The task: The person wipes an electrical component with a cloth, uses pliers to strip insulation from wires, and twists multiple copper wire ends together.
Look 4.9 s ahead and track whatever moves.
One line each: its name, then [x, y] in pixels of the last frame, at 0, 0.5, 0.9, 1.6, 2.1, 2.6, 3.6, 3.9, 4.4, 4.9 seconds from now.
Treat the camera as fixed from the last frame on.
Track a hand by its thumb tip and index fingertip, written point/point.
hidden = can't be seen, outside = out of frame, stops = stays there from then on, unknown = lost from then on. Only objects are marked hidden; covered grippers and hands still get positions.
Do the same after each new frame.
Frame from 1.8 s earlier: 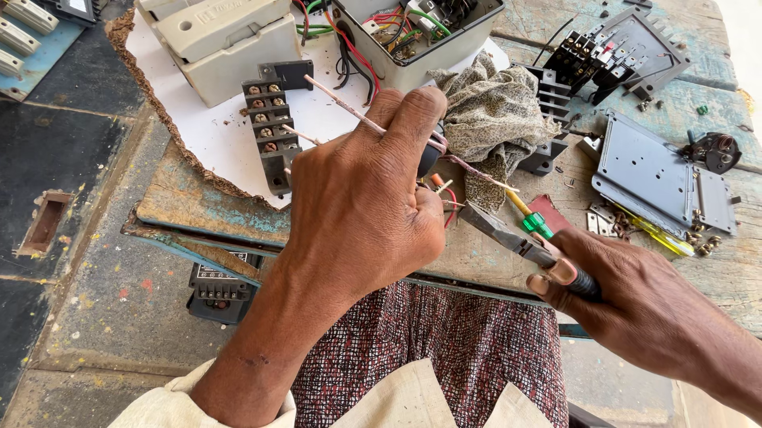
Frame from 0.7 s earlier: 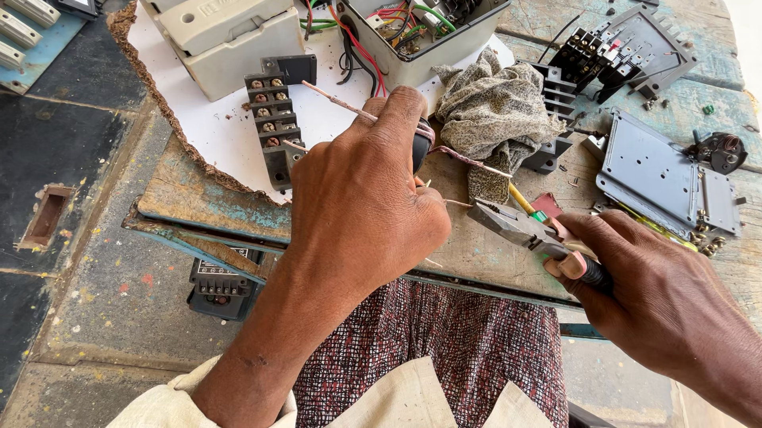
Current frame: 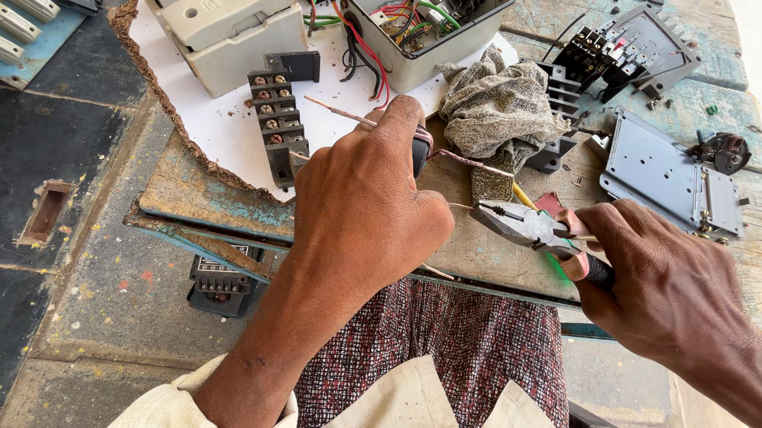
left hand: [408, 187]/[411, 133] [406, 185]/[398, 119] [403, 188]/[398, 119] [407, 187]/[407, 139] [410, 186]/[403, 133] [400, 184]/[388, 104] [412, 189]/[407, 124] [411, 187]/[418, 137] [409, 193]/[416, 145] [409, 197]/[416, 151]
right hand: [568, 267]/[582, 227] [565, 261]/[585, 243] [567, 260]/[586, 206] [571, 262]/[586, 213] [566, 263]/[587, 220] [559, 263]/[592, 252] [569, 267]/[582, 210] [552, 271]/[567, 224] [555, 278]/[558, 221] [565, 272]/[574, 220]

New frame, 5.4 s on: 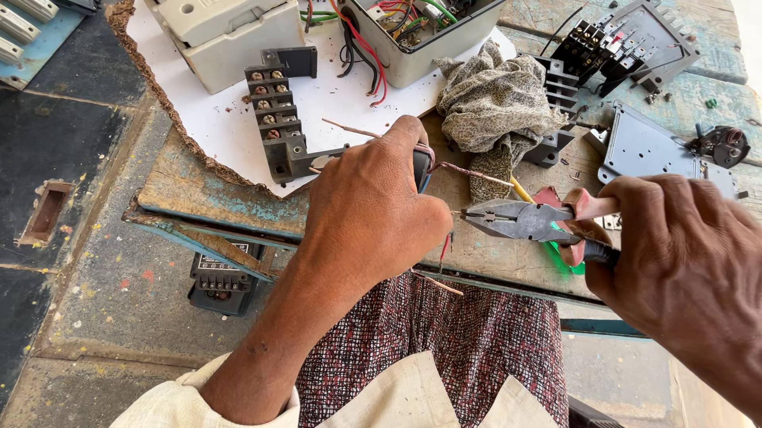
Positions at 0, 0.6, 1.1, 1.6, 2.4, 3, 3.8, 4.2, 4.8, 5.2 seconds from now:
black coil with copper wire leads: [419, 171] [425, 175] [422, 174] [419, 175] [417, 172] [418, 171] [428, 176] [436, 185] [425, 175] [415, 170]
left hand: [412, 200]/[414, 158] [412, 205]/[419, 176] [416, 204]/[418, 162] [419, 201]/[421, 161] [415, 200]/[420, 167] [415, 199]/[419, 162] [423, 199]/[422, 174] [423, 202]/[427, 176] [415, 202]/[421, 171] [429, 205]/[420, 154]
right hand: [595, 250]/[623, 198] [582, 253]/[597, 190] [603, 252]/[624, 188] [605, 250]/[625, 178] [576, 241]/[628, 204] [580, 233]/[617, 197] [602, 250]/[623, 194] [589, 250]/[595, 207] [601, 247]/[623, 173] [583, 257]/[610, 216]

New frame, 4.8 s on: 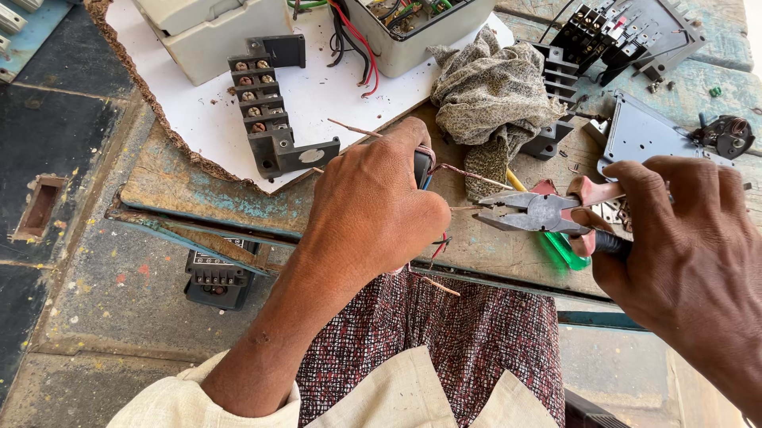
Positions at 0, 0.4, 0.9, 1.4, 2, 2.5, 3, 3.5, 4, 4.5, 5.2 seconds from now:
black coil with copper wire leads: [420, 171] [410, 166] [420, 169] [413, 163] [411, 157] [390, 147] [385, 158] [387, 167] [399, 166] [407, 175] [418, 174]
pink-handled pliers: [570, 215] [559, 227] [544, 239] [566, 227] [548, 231] [576, 221] [474, 220] [454, 201] stops
small reddish sandpaper piece: [544, 188] [544, 188] [544, 188] [544, 188] [544, 188] [544, 188] [544, 188] [544, 188] [541, 187] [603, 163] [474, 196]
left hand: [409, 198]/[416, 167] [424, 202]/[415, 150] [421, 199]/[422, 150] [423, 196]/[416, 136] [433, 192]/[414, 147] [408, 174]/[400, 119] [411, 174]/[395, 114] [416, 189]/[391, 129] [423, 185]/[405, 122] [443, 197]/[408, 121] [440, 186]/[415, 124]
right hand: [600, 244]/[621, 169] [581, 254]/[609, 212] [564, 257]/[593, 210] [575, 256]/[617, 193] [563, 260]/[596, 228] [559, 261]/[581, 258] [476, 255]/[500, 206] [580, 198]/[587, 191] [550, 202]/[558, 195] [603, 164]/[635, 147] [473, 188]/[475, 182]

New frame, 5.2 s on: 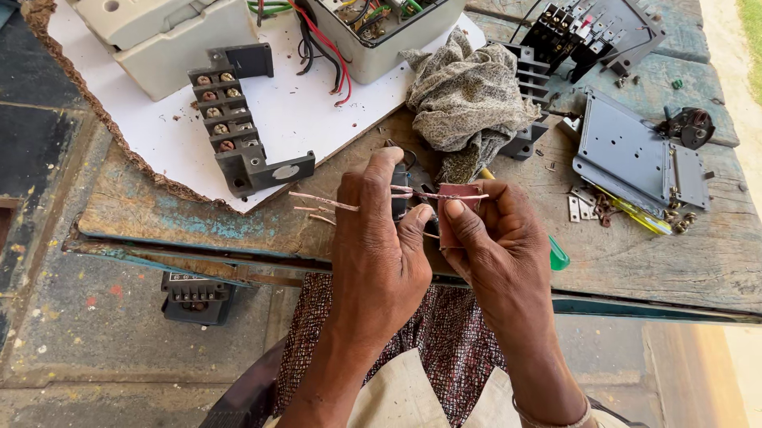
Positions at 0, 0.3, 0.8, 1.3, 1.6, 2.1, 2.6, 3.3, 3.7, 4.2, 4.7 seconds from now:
small reddish sandpaper piece: [458, 214] [460, 223] [455, 220] [453, 224] [454, 227] [446, 235] [444, 236] [453, 240] [485, 228] [454, 239] [457, 243]
right hand: [457, 204]/[458, 196] [450, 211]/[464, 216] [445, 220]/[456, 214] [446, 209]/[444, 204] [451, 214]/[457, 210] [441, 210]/[447, 207] [444, 204]/[448, 206] [451, 219]/[459, 221] [489, 206]/[491, 205] [447, 205]/[446, 204] [451, 205]/[450, 211]

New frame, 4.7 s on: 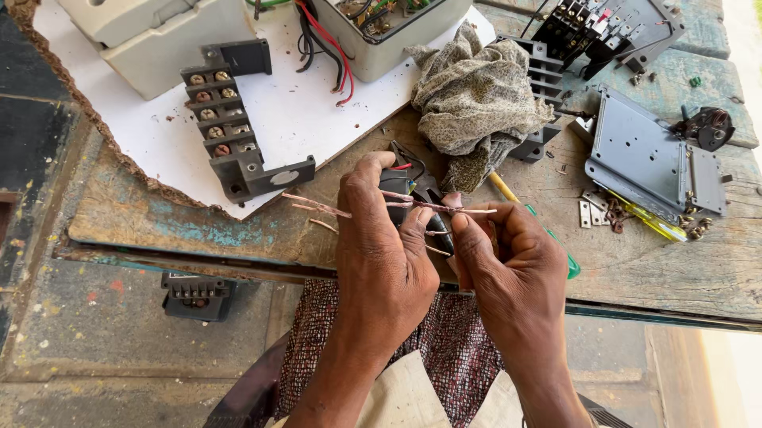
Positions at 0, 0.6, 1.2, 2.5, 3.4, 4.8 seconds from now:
small reddish sandpaper piece: [466, 256] [463, 258] [460, 258] [450, 260] [462, 262] [452, 249]
right hand: [459, 214]/[457, 220] [457, 216]/[456, 223] [455, 217]/[455, 224] [443, 224]/[443, 224] [459, 214]/[457, 226] [440, 209]/[441, 217]

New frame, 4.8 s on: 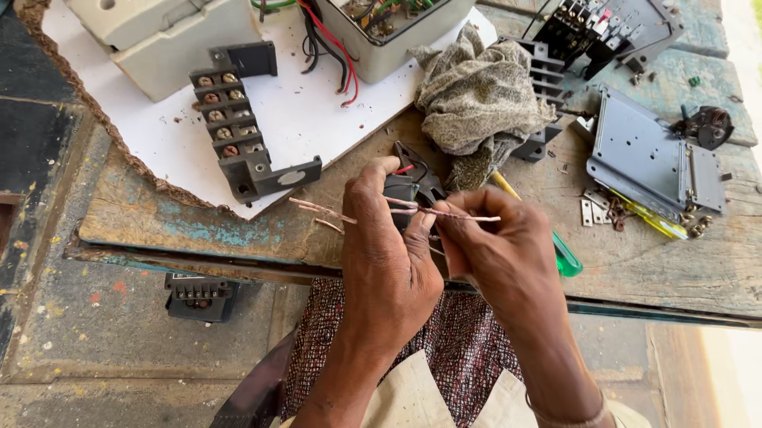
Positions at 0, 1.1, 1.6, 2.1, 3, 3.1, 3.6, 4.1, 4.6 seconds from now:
small reddish sandpaper piece: [456, 247] [471, 257] [479, 259] [469, 258] [475, 264] [468, 261] [460, 256] [462, 261] [473, 262]
right hand: [444, 208]/[444, 216] [462, 247]/[448, 226] [464, 256]/[456, 230] [466, 255]/[451, 233] [480, 253]/[459, 229] [463, 255]/[445, 234] [458, 252]/[439, 233] [453, 257]/[446, 235] [470, 264]/[453, 241]

